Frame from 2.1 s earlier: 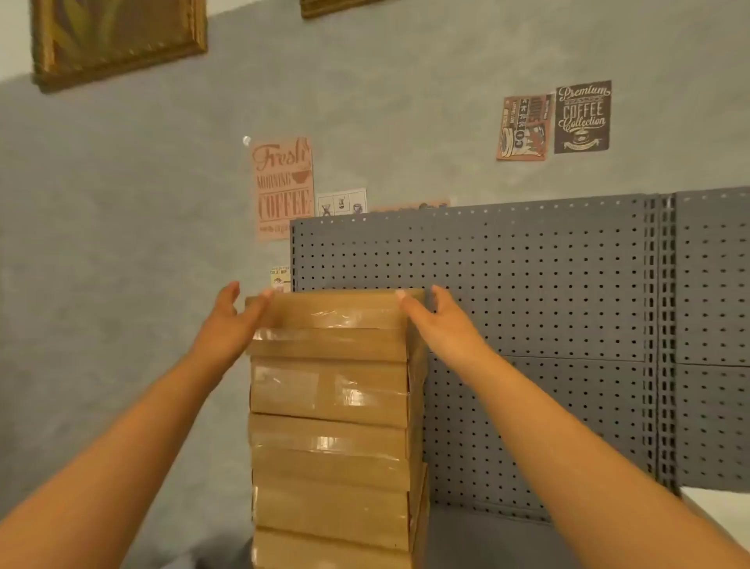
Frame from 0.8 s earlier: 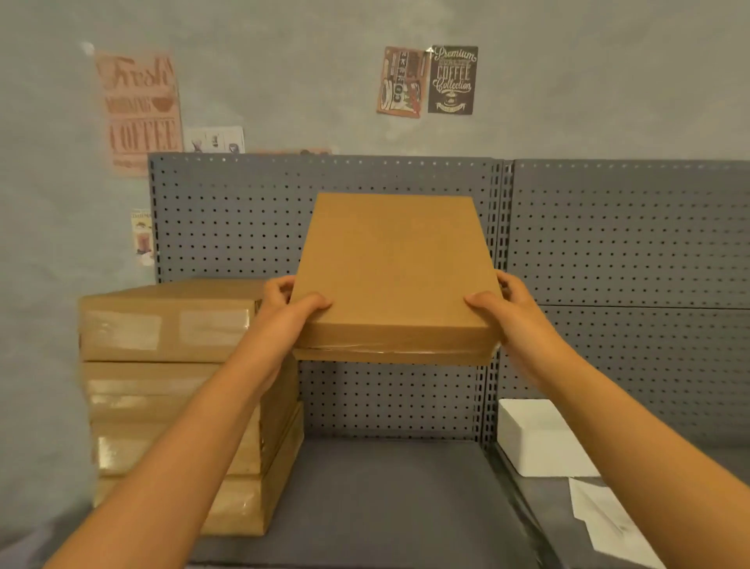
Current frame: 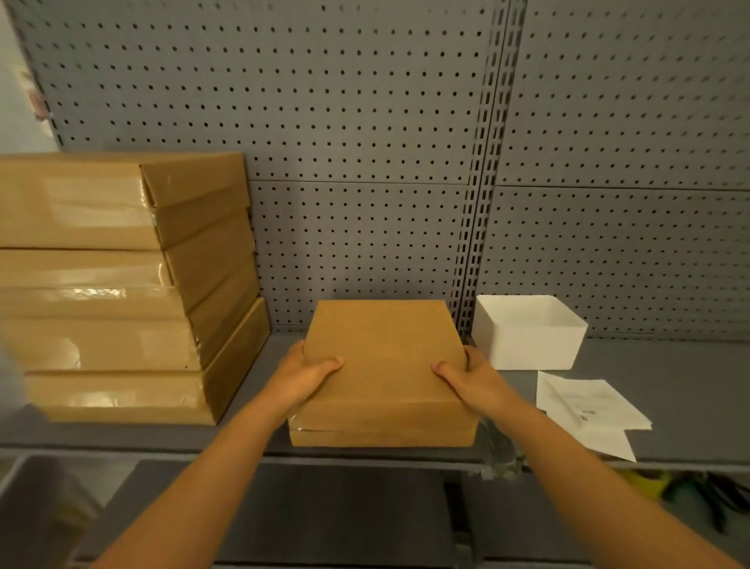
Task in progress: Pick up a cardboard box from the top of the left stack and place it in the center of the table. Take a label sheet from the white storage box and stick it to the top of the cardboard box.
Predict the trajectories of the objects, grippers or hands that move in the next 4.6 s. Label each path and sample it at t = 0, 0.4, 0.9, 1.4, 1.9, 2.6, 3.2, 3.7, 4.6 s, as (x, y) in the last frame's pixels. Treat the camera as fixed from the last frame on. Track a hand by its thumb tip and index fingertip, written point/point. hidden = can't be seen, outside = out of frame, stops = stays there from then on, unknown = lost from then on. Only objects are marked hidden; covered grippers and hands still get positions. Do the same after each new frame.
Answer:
white printed shipping label: (598, 404) (598, 404) (598, 404) (568, 406) (563, 412) (544, 382) (547, 374) (550, 374) (557, 398)
left hand: (344, 352)/(318, 340) (345, 358)/(319, 346) (503, 346)/(505, 334) (548, 393)/(559, 402) (549, 389)/(551, 386) (534, 355)/(529, 346) (537, 342)/(530, 344) (538, 346)/(526, 354) (557, 349)/(553, 360)
right hand: (432, 358)/(454, 347) (433, 361)/(451, 352) (539, 355)/(535, 351) (584, 406)/(607, 387) (595, 392)/(602, 385) (589, 361)/(593, 372) (590, 348)/(596, 356) (589, 339)/(594, 346) (562, 359)/(565, 354)

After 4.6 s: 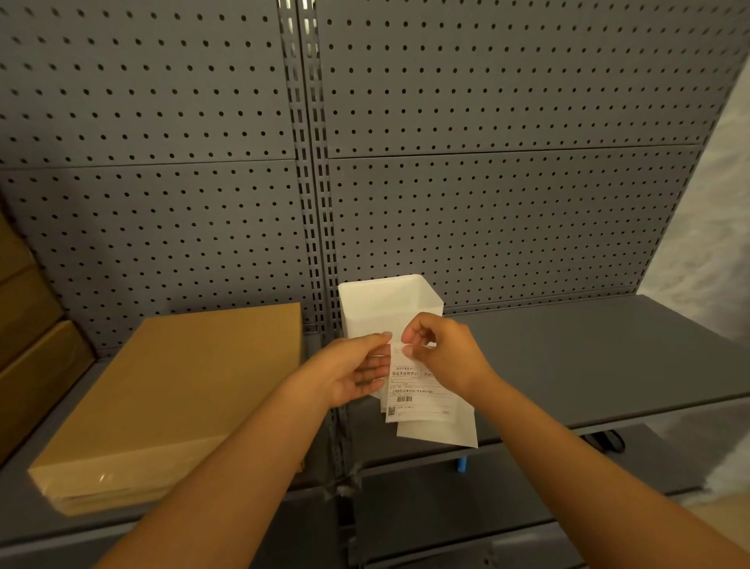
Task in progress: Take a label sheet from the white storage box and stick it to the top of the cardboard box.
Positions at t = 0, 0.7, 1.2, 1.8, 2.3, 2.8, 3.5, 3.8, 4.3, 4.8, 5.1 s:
white printed shipping label: (420, 385) (416, 380) (412, 382) (410, 380) (405, 372) (434, 347) (486, 330) (477, 339) (451, 322) (419, 338) (391, 351)
white label backing sheet: hidden hidden hidden hidden (391, 355) (388, 359) (397, 352) (404, 366) (407, 379) stops
left hand: (397, 339)/(395, 352) (389, 334)/(392, 348) (387, 342)/(389, 354) (387, 336)/(387, 347) (371, 336)/(369, 354) (359, 341)/(356, 358) (350, 330)/(347, 356) (365, 328)/(360, 352) (415, 289)/(405, 278) (401, 299)/(393, 297) (365, 308)/(365, 314)
right hand: (406, 348)/(406, 343) (390, 353)/(395, 345) (392, 353)/(390, 344) (393, 348)/(392, 343) (409, 336)/(411, 336) (456, 321)/(459, 324) (525, 308)/(525, 307) (503, 299)/(502, 301) (469, 274)/(470, 275) (424, 285)/(427, 284) (398, 299)/(397, 296)

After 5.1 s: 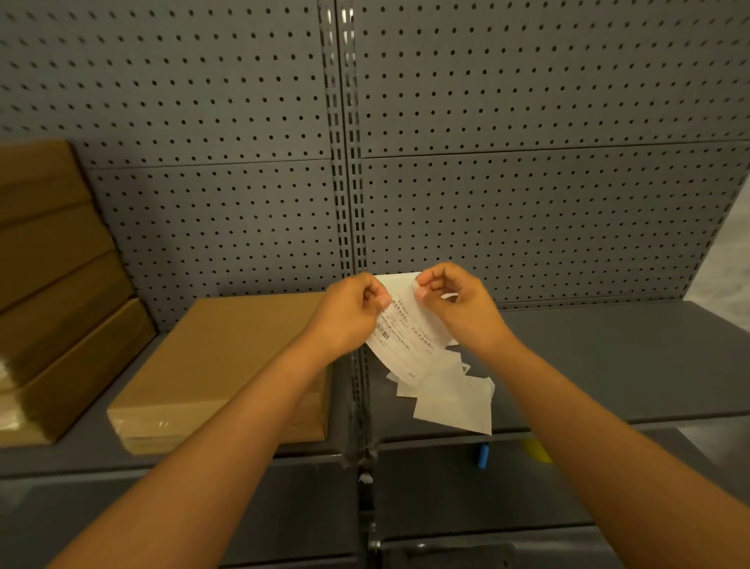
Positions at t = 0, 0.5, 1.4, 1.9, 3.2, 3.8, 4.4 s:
white printed shipping label: (407, 332) (332, 297) (238, 310) (242, 330) (244, 334) stops
left hand: (387, 294)/(386, 300) (298, 274)/(306, 281) (204, 300)/(206, 304) (210, 326)/(203, 337) (210, 334)/(212, 340) (225, 320)/(245, 309) (206, 326)/(209, 335)
right hand: (418, 287)/(417, 284) (358, 297)/(371, 307) (273, 304)/(274, 317) (279, 325)/(284, 331) (276, 326)/(282, 332) (245, 322)/(245, 307) (275, 322)/(286, 324)

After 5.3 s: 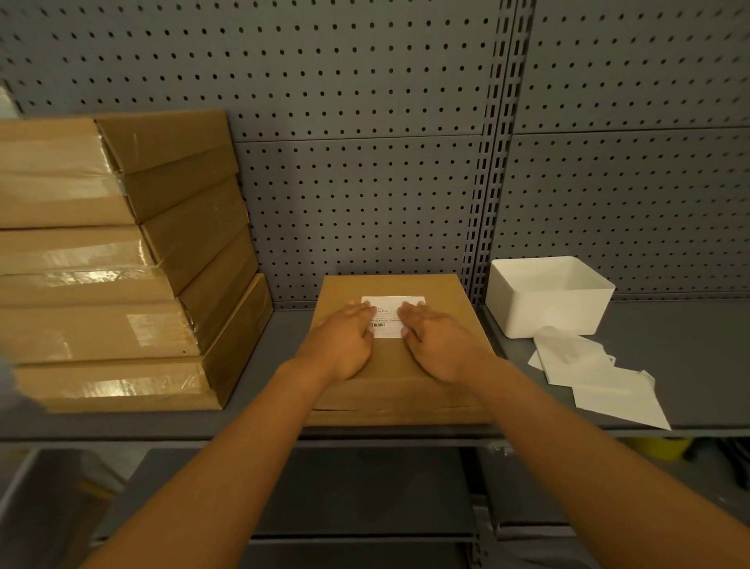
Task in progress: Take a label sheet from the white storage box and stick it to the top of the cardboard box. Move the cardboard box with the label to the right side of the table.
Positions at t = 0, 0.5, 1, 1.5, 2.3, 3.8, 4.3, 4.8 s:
flat brown cardboard box: (396, 352) (396, 352) (396, 352) (396, 352) (396, 352) (394, 346) (391, 338) (396, 252)
white printed shipping label: (391, 317) (391, 317) (391, 317) (391, 317) (391, 317) (392, 314) (390, 309) (398, 238)
left hand: (370, 325)/(375, 302) (360, 327)/(364, 303) (361, 342)/(367, 318) (385, 324)/(388, 301) (363, 301)/(368, 289) (333, 310)/(313, 292) (337, 313)/(328, 308) (329, 251)/(302, 221)
right hand: (404, 328)/(401, 307) (430, 327)/(430, 302) (410, 349)/(401, 322) (397, 330)/(394, 306) (419, 302)/(420, 286) (462, 312)/(468, 304) (447, 313)/(457, 316) (475, 257)/(486, 234)

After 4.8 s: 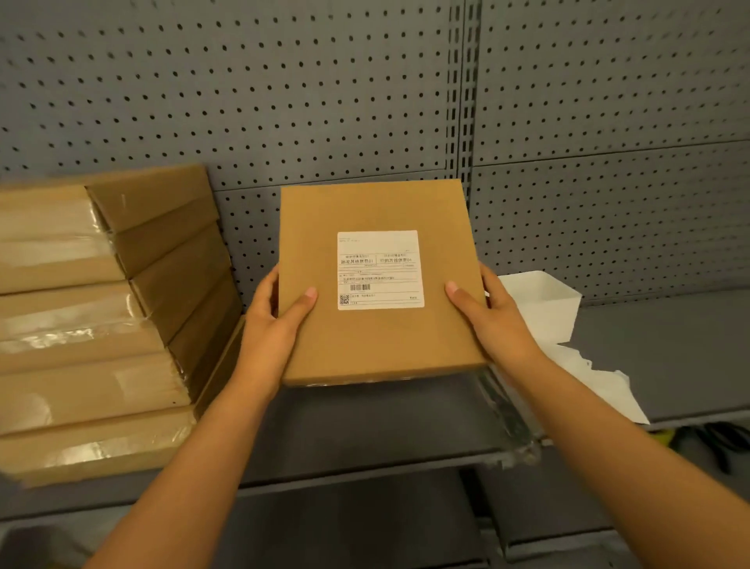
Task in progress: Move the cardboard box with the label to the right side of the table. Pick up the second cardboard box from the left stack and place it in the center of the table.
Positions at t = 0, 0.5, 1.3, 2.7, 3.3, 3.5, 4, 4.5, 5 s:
flat brown cardboard box: (379, 283) (477, 237) (633, 243) (699, 323) (694, 323) (685, 305) stops
white printed shipping label: (380, 270) (515, 225) (728, 222) outside outside outside outside hidden hidden
left hand: (315, 288)/(286, 261) (445, 241)/(394, 215) (665, 233)/(612, 216) outside outside/(737, 269) outside (653, 286)/(630, 255) (391, 331)/(370, 284) (145, 254)/(118, 212)
right hand: (451, 281)/(459, 259) (593, 241)/(598, 222) outside outside outside outside (694, 273)/(661, 239) (453, 307)/(424, 267) (246, 256)/(230, 219)

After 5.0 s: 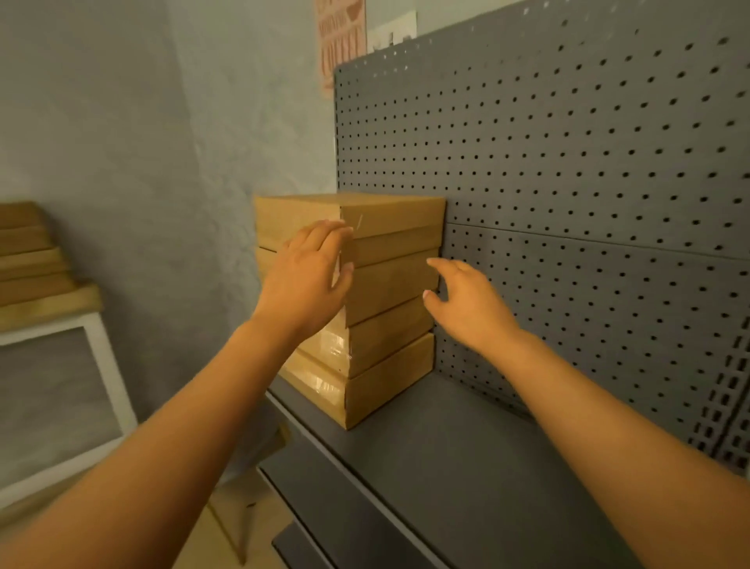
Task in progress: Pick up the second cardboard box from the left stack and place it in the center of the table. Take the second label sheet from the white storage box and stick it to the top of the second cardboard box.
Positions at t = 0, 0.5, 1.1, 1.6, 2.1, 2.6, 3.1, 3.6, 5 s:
flat brown cardboard box: (349, 228) (359, 235) (358, 237) (358, 201) (437, 164) (570, 299) (531, 456) (530, 483) (521, 484)
left hand: (349, 262)/(349, 229) (282, 194)/(267, 187) (273, 192)/(268, 203) (263, 186)/(265, 186) (322, 187)/(321, 165) (469, 278)/(445, 260) (472, 407)/(448, 389) (477, 417)/(453, 396) outside
right hand: (423, 288)/(429, 253) (355, 191)/(397, 196) (350, 198)/(386, 205) (356, 193)/(404, 181) (460, 179)/(525, 152) (662, 328)/outside (607, 473)/(668, 486) (604, 491)/(662, 514) outside

